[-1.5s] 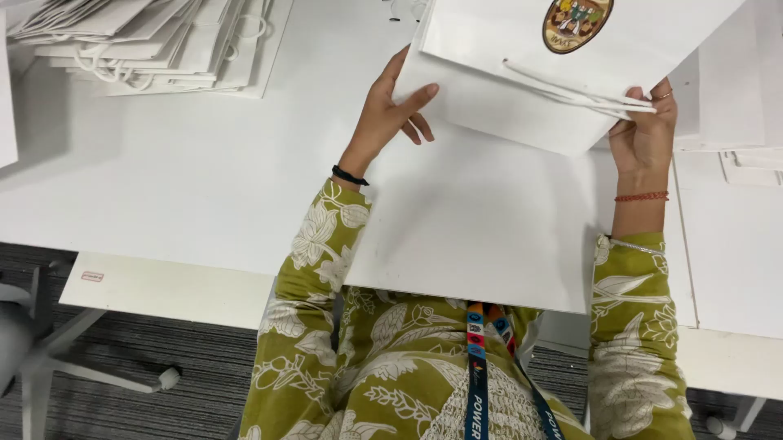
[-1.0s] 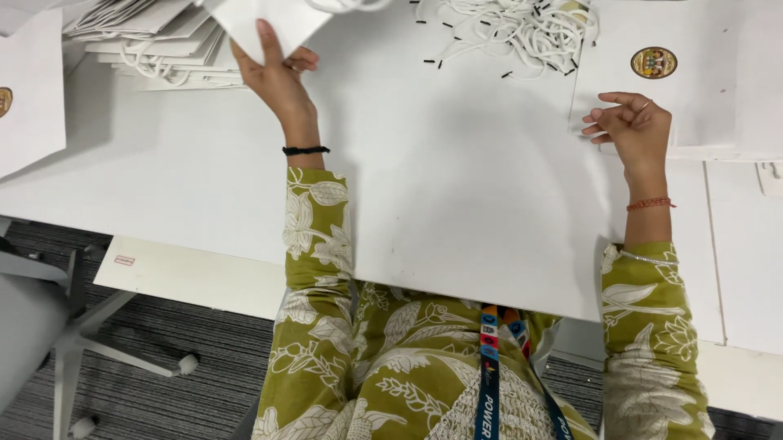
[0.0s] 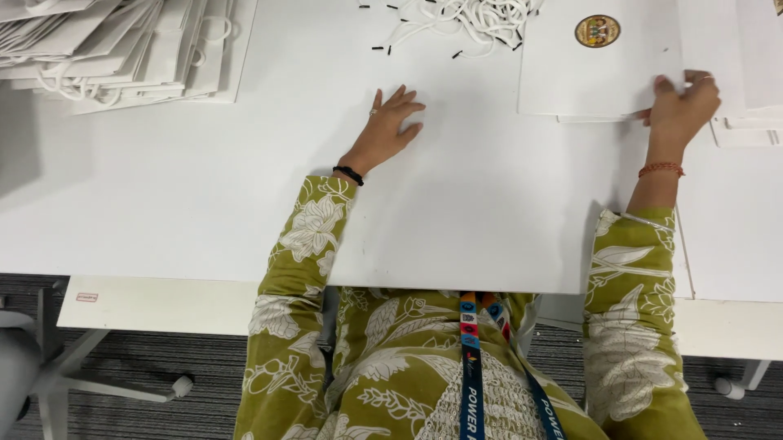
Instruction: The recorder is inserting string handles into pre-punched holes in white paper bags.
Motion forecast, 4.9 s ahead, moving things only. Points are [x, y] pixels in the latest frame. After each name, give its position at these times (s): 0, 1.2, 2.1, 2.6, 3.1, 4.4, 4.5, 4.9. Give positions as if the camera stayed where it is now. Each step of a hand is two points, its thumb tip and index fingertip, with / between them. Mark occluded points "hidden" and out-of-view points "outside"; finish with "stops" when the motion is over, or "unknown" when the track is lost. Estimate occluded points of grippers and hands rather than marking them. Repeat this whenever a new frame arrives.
white paper bag with round logo: [626, 49] [389, 86] [421, 186] [440, 190] [452, 193] stops
white string handle with black tips: hidden hidden [653, 51] [509, 154] [540, 163] [574, 176] stops
left hand: [418, 125]/[422, 107] [315, 71]/[314, 63] [327, 138]/[295, 100] [478, 161]/[465, 138] [472, 152]/[473, 145] [464, 155]/[468, 145] [463, 156]/[467, 143] [468, 141]/[474, 143]
right hand: [662, 78]/[681, 77] [585, 68]/[565, 71] [653, 58]/[656, 24] [502, 132]/[501, 138] [493, 137]/[485, 136] [482, 151]/[483, 152] stops

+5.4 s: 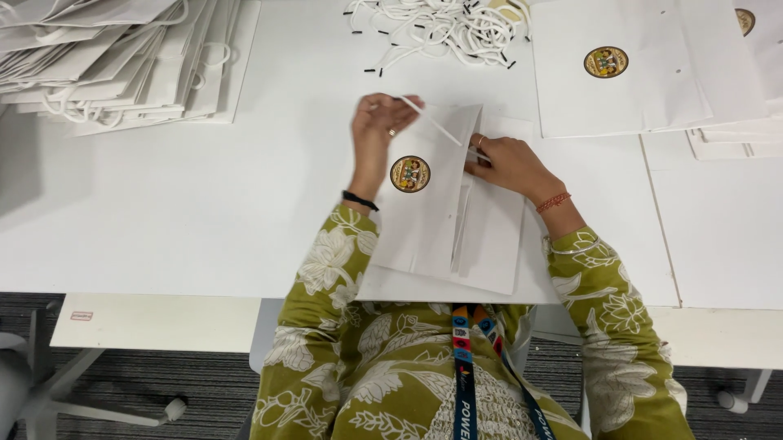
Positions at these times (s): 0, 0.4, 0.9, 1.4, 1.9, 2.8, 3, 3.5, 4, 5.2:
white paper bag with round logo: [440, 196] [438, 194] [438, 189] [439, 184] [429, 175] [423, 176] [421, 177] [422, 180] [450, 163] [447, 165]
white string handle with black tips: [438, 126] [339, 133] [381, 155] [373, 156] [374, 150] [381, 152] [390, 173] [376, 186] stops
white string handle with black tips: hidden hidden hidden hidden hidden hidden hidden [489, 53] [493, 86] [471, 116]
left hand: [389, 100]/[390, 101] [213, 114]/[213, 112] [443, 210]/[449, 186] [454, 201]/[456, 169] [446, 196]/[445, 193] [431, 205]/[457, 180] [446, 171]/[433, 177] [456, 185]/[445, 165] [430, 165]/[444, 155] [452, 180]/[450, 173]
right hand: [468, 165]/[471, 145] [468, 167]/[473, 143] [459, 183]/[454, 175] [462, 174]/[457, 166] [454, 194]/[455, 194] [480, 131]/[499, 154] [494, 123]/[502, 122] [498, 90]/[494, 71] [520, 124]/[514, 115] [464, 184]/[464, 166]

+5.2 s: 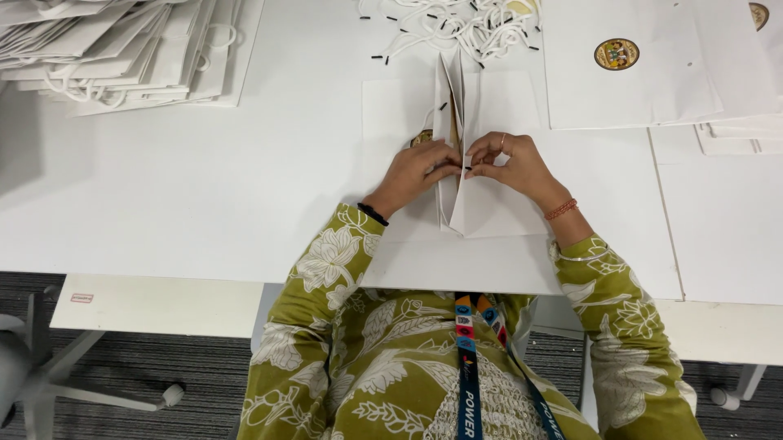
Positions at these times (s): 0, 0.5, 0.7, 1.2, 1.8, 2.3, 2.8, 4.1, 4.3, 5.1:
white paper bag with round logo: [453, 154] [455, 154] [457, 153] [461, 157] [461, 160] [472, 171] [471, 182] [464, 187] stops
white string handle with black tips: [480, 104] [479, 103] [482, 103] [563, 110] [578, 132] [545, 164] [534, 187] [505, 189] [504, 190] [510, 170]
left hand: [458, 169]/[456, 162] [455, 163]/[449, 162] [452, 153]/[449, 161] [443, 128]/[428, 106] [444, 130]/[445, 109] [442, 142]/[453, 125] [460, 146]/[465, 134] [461, 151]/[465, 125] [464, 141]/[465, 131] [467, 139]/[461, 137]
right hand: [470, 173]/[470, 155] [475, 172]/[468, 145] [487, 154]/[481, 128] [598, 93]/[589, 87] [615, 89]/[614, 68] [553, 115]/[555, 98] [490, 150]/[480, 132] [479, 129]/[478, 117] [478, 131]/[473, 115] [497, 126]/[494, 107]

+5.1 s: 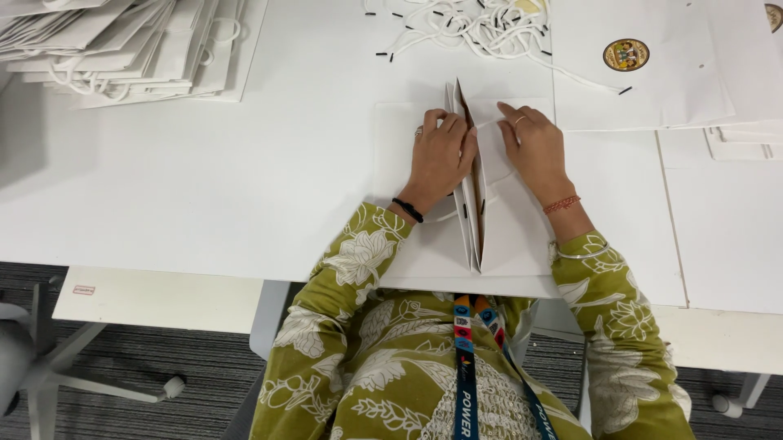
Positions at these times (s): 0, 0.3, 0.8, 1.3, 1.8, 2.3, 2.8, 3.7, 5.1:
white paper bag with round logo: [465, 186] [466, 186] [470, 188] [459, 193] [458, 194] [438, 186] [394, 188] [159, 193] [154, 180]
white string handle with black tips: [436, 216] [436, 216] [443, 190] [505, 141] [597, 150] [511, 205] [491, 198] [219, 202] [219, 202]
white string handle with black tips: [514, 169] [547, 136] [531, 170] [508, 166] [595, 179] [528, 238] [501, 229] [227, 216] [227, 216]
left hand: [471, 136]/[465, 135] [476, 136]/[474, 133] [474, 160]/[456, 117] [512, 169]/[510, 116] [528, 233]/[501, 200] [507, 216]/[474, 205] [487, 261]/[469, 223] [262, 214]/[235, 217] [566, 195]/[575, 137]
right hand: [501, 123]/[499, 104] [559, 102]/[555, 84] [535, 122]/[520, 102] [515, 162]/[499, 131] [657, 152]/[641, 166] [520, 222]/[560, 171] [505, 221]/[497, 203] [432, 250]/[432, 217] [426, 273]/[427, 259]

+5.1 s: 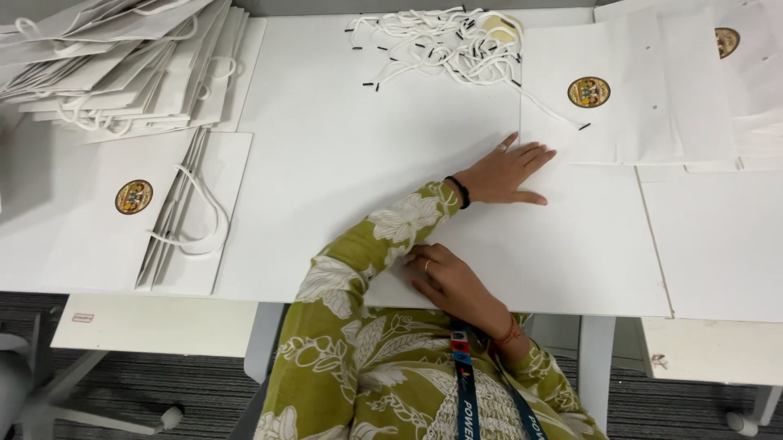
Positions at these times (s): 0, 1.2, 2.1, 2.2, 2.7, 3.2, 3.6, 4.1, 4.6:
white paper bag with round logo: [621, 94] [443, 184] [406, 191] stops
white string handle with black tips: hidden [499, 72] [506, 176] [507, 180] [483, 177] [491, 190] [488, 192] [295, 193] [366, 207]
left hand: [543, 205]/[548, 152] [416, 264]/[415, 215] [430, 213]/[410, 219] [421, 209]/[406, 221] [420, 203]/[409, 219] [422, 203]/[415, 222] [418, 213]/[413, 223] [163, 163]/[172, 153] [415, 156]/[417, 133]
right hand: [411, 282]/[412, 269] [523, 98]/[512, 94] [452, 194]/[448, 183] [448, 204]/[446, 193] [430, 215]/[430, 207] [428, 210]/[429, 203] [433, 209]/[430, 208] [441, 209]/[430, 203] [436, 142]/[438, 163]

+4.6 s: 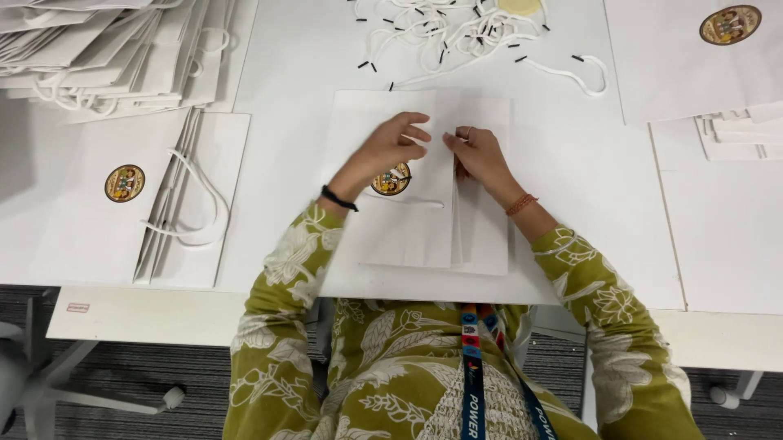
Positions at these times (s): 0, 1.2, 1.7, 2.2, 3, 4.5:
white paper bag with round logo: [418, 181] [418, 179] [417, 179] [418, 180] [416, 179] [451, 176]
white string handle with black tips: [373, 197] [360, 196] [382, 191] [384, 189] [375, 181] [396, 161]
white string handle with black tips: [582, 84] [582, 84] [582, 84] [582, 84] [582, 84] [526, 128]
left hand: [426, 144]/[428, 120] [386, 174]/[385, 169] [433, 133]/[437, 128] [432, 132]/[430, 117] [408, 123]/[409, 121] [429, 194]/[429, 170]
right hand: [448, 129]/[449, 152] [446, 143]/[444, 141] [445, 146]/[450, 125] [450, 141]/[442, 150] [457, 123]/[459, 151] [501, 130]/[496, 124]

